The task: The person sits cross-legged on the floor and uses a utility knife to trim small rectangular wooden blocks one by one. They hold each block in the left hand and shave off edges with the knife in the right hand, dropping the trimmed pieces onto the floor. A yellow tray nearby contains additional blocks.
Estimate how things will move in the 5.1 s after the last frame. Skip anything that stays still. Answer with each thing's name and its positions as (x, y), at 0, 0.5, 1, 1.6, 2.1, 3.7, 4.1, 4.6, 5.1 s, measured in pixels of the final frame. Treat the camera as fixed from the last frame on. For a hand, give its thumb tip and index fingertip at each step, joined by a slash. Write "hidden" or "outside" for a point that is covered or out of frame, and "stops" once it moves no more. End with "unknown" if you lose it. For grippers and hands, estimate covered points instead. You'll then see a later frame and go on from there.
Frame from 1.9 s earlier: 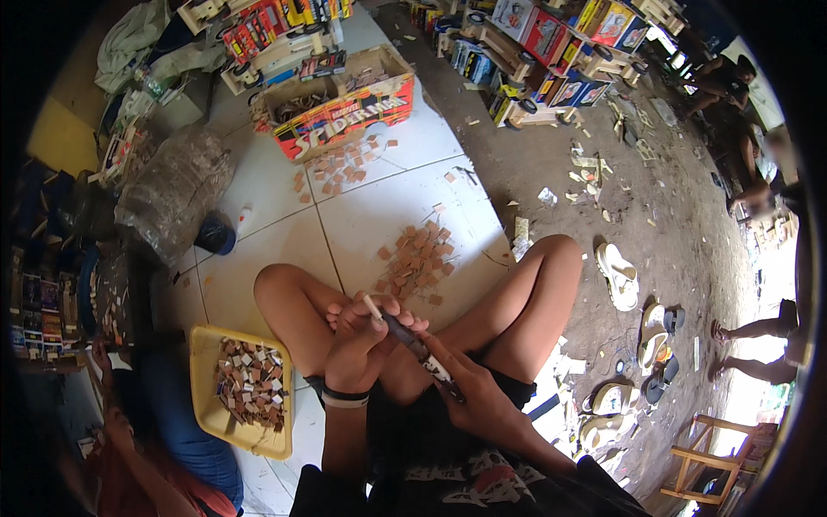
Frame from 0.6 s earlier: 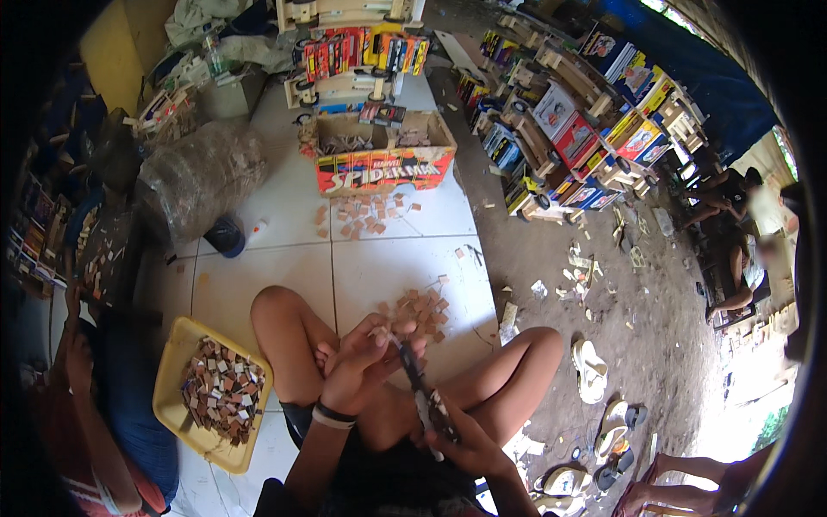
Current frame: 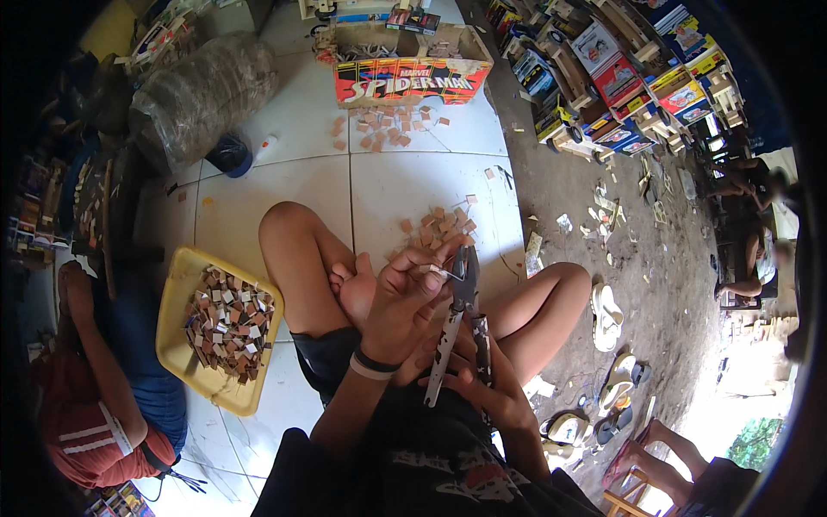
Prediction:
metal pliers with worn white handles: (463, 310) (462, 316) (455, 332) (486, 315) (474, 323) (456, 308) (463, 300) (475, 303) (474, 307)
small wooden block with wire: (435, 270) (433, 275) (427, 297) hidden hidden hidden hidden hidden hidden
small wooden block with wire: hidden hidden hidden hidden hidden (440, 255) (445, 258) (427, 239) (435, 249)
left hand: (433, 279)/(435, 263) (433, 286)/(431, 270) (434, 308)/(426, 297) (409, 206)/(401, 194) (393, 228)/(393, 219) (448, 258)/(451, 241) (445, 260)/(450, 245) (431, 239)/(433, 225) (441, 247)/(441, 236)
right hand: (461, 373)/(448, 322) (460, 380)/(453, 319) (417, 386)/(413, 378) (470, 340)/(471, 324) (461, 352)/(457, 334) (442, 353)/(449, 329) (466, 346)/(479, 305) (471, 345)/(491, 294) (468, 348)/(486, 297)

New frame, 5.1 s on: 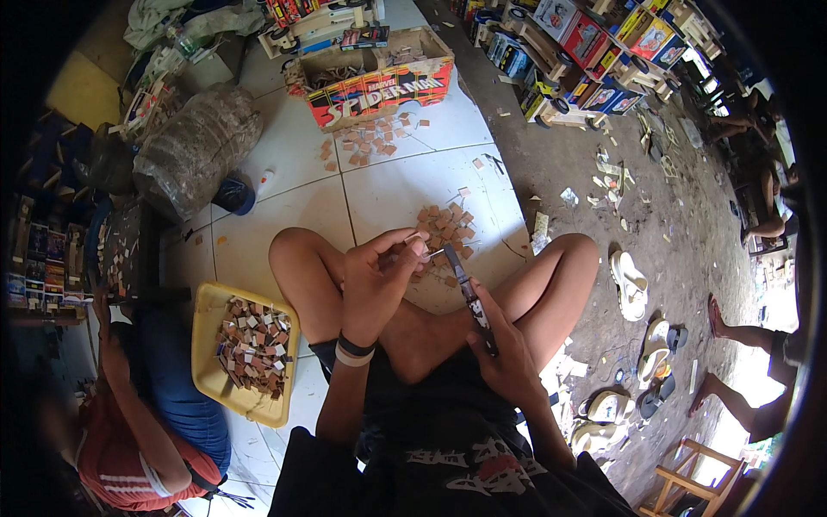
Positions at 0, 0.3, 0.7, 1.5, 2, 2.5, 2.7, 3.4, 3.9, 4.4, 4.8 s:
metal pliers with worn white handles: (469, 295) (470, 297) (456, 325) (459, 308) (461, 309) (454, 314) (444, 320) (492, 304) (482, 306) (467, 293) (471, 296)
small wooden block with wire: (417, 246) (422, 246) (417, 265) (420, 253) (427, 264) (424, 271) (413, 276) hidden hidden hidden hidden
small wooden block with wire: hidden hidden hidden hidden hidden hidden hidden hidden (408, 199) (449, 244) (450, 248)
left hand: (421, 242)/(423, 232) (421, 248)/(430, 232) (424, 283)/(443, 266) (418, 258)/(420, 260) (429, 269)/(431, 270) (427, 275)/(428, 275) (417, 285)/(417, 283) (401, 200)/(392, 188) (412, 203)/(410, 193) (440, 246)/(436, 228) (440, 251)/(441, 233)
right hand: (471, 336)/(477, 283) (468, 349)/(473, 291) (458, 374)/(452, 311) (455, 358)/(461, 298) (458, 360)/(460, 299) (443, 354)/(433, 359) (431, 359)/(430, 365) (476, 334)/(475, 324) (468, 340)/(474, 321) (456, 328)/(468, 293) (456, 329)/(470, 292)

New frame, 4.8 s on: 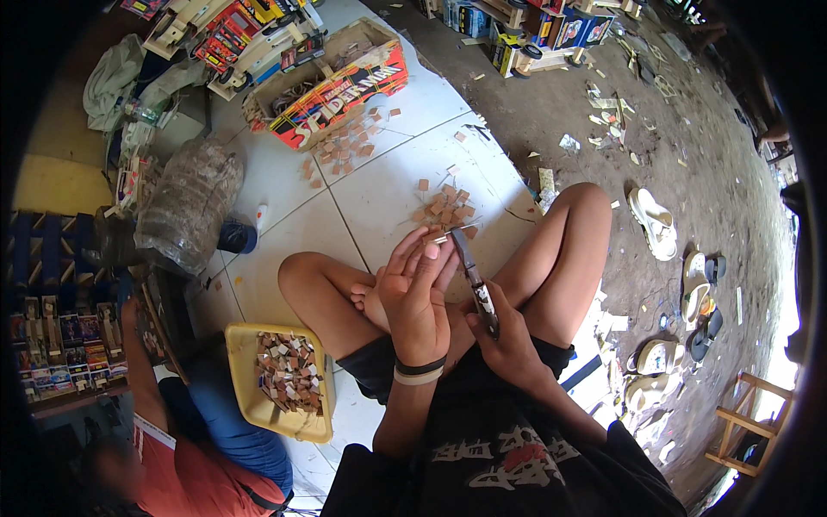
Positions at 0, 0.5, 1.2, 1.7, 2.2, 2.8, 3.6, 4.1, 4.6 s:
metal pliers with worn white handles: (476, 282) (471, 283) (470, 283) (465, 287) (449, 276) (461, 292) (459, 294) (453, 331) (452, 335)
small wooden block with wire: (437, 240) (434, 243) (432, 245) (423, 248) (407, 247) (376, 247) (387, 252) (386, 282) (385, 285)
left hand: (424, 247)/(425, 227) (423, 253)/(419, 230) (419, 256)/(415, 230) (417, 261)/(409, 233) (401, 252)/(397, 237) (387, 248)/(376, 226) (395, 252)/(385, 230) (391, 295)/(422, 264) (398, 303)/(410, 274)
right hand: (468, 318)/(474, 277) (466, 320)/(471, 281) (463, 323)/(469, 282) (459, 331)/(456, 294) (473, 317)/(472, 265) (480, 332)/(467, 276) (476, 331)/(462, 271) (475, 374)/(446, 315) (467, 381)/(441, 319)

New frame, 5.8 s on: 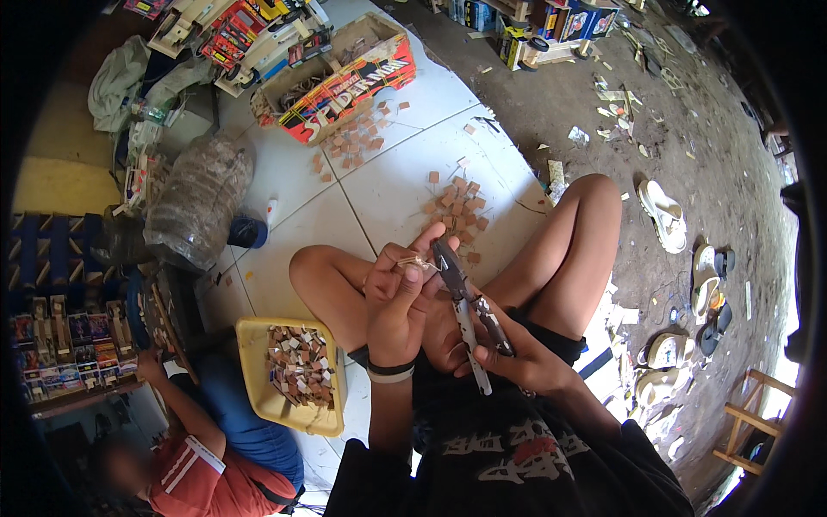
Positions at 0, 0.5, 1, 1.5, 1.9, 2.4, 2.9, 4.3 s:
metal pliers with worn white handles: (465, 302) (468, 302) (472, 301) (472, 301) (475, 296) (475, 304) (494, 292) (509, 278)
small wooden block with wire: (411, 261) (416, 266) (419, 265) (421, 266) (421, 265) (422, 273) (430, 272) hidden
left hand: (412, 268)/(416, 263) (422, 271)/(423, 263) (426, 269)/(426, 263) (426, 270)/(425, 267) (424, 269)/(424, 263) (431, 277)/(429, 265) (441, 278)/(434, 273) (418, 236)/(411, 223)
right hand: (474, 352)/(461, 287) (479, 360)/(462, 295) (484, 368)/(466, 300) (485, 370)/(465, 296) (489, 371)/(469, 301) (472, 350)/(460, 358) (479, 334)/(492, 341) (503, 316)/(501, 298)

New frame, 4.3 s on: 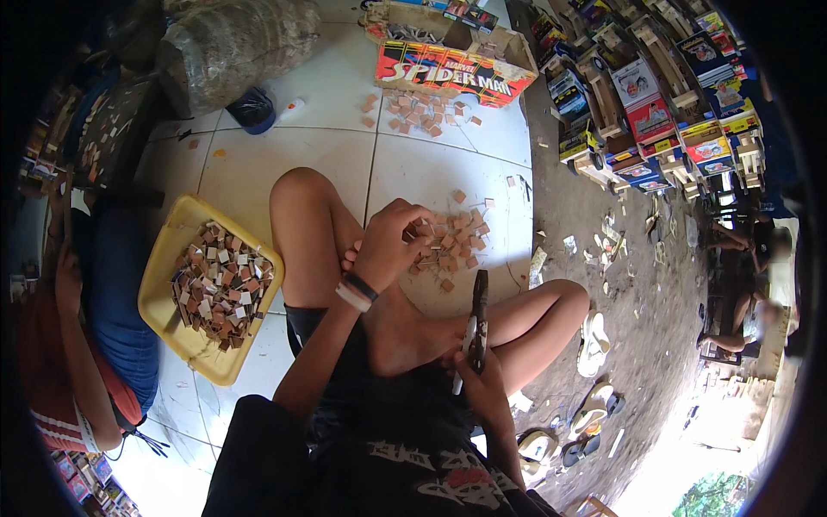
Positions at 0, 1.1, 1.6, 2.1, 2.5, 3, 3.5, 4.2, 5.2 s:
metal pliers with worn white handles: (476, 323) (464, 313) (458, 306) (471, 304) (460, 311) (462, 312) (448, 327) (454, 316) (444, 323)
small wooden block with wire: (424, 229) (433, 266) (438, 262) (412, 240) (424, 245) (435, 248) (429, 263) (442, 255) (432, 270)
left hand: (423, 237)/(428, 222) (437, 268)/(447, 256) (439, 266)/(445, 248) (414, 243)/(419, 229) (427, 250)/(432, 238) (432, 253)/(444, 237) (425, 285)/(448, 272) (437, 258)/(442, 263) (433, 281)/(441, 275)
right hand: (454, 352)/(455, 335) (450, 346)/(458, 326) (451, 340)/(463, 318) (459, 340)/(479, 294) (452, 351)/(467, 299) (447, 358)/(465, 306) (441, 361)/(452, 307) (438, 369)/(442, 321) (431, 364)/(414, 359)

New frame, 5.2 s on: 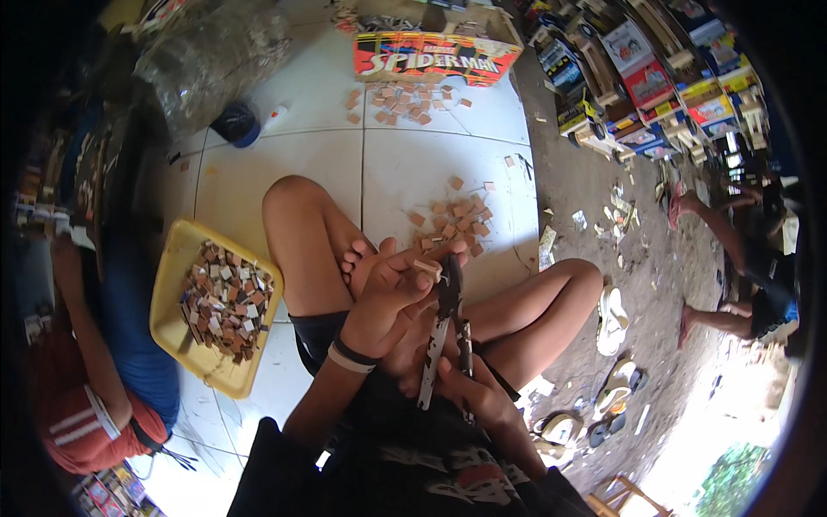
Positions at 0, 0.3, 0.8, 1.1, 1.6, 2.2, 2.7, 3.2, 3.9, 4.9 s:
metal pliers with worn white handles: (447, 319) (420, 327) (474, 309) (480, 312) (475, 306) (463, 306) (461, 304) (459, 305) (448, 303) (464, 322)
small wooden block with wire: (426, 268) (394, 279) hidden hidden hidden hidden hidden hidden hidden hidden
small wooden block with wire: hidden hidden hidden (398, 210) (432, 212) (449, 248) (444, 247) (440, 248) (449, 250) (434, 255)
left hand: (428, 280)/(437, 272) (399, 289)/(407, 250) (396, 186)/(391, 164) (395, 221)/(399, 207) (433, 221)/(431, 208) (450, 253)/(448, 238) (446, 253)/(444, 238) (441, 253)/(440, 238) (449, 254)/(446, 232) (437, 253)/(430, 238)
right hand: (436, 363)/(420, 358) (409, 358)/(410, 350) (459, 339)/(467, 318) (465, 342)/(469, 321) (462, 338)/(471, 314) (455, 347)/(460, 313) (454, 347)/(459, 321) (451, 350)/(457, 317) (449, 362)/(475, 308) (458, 366)/(484, 299)

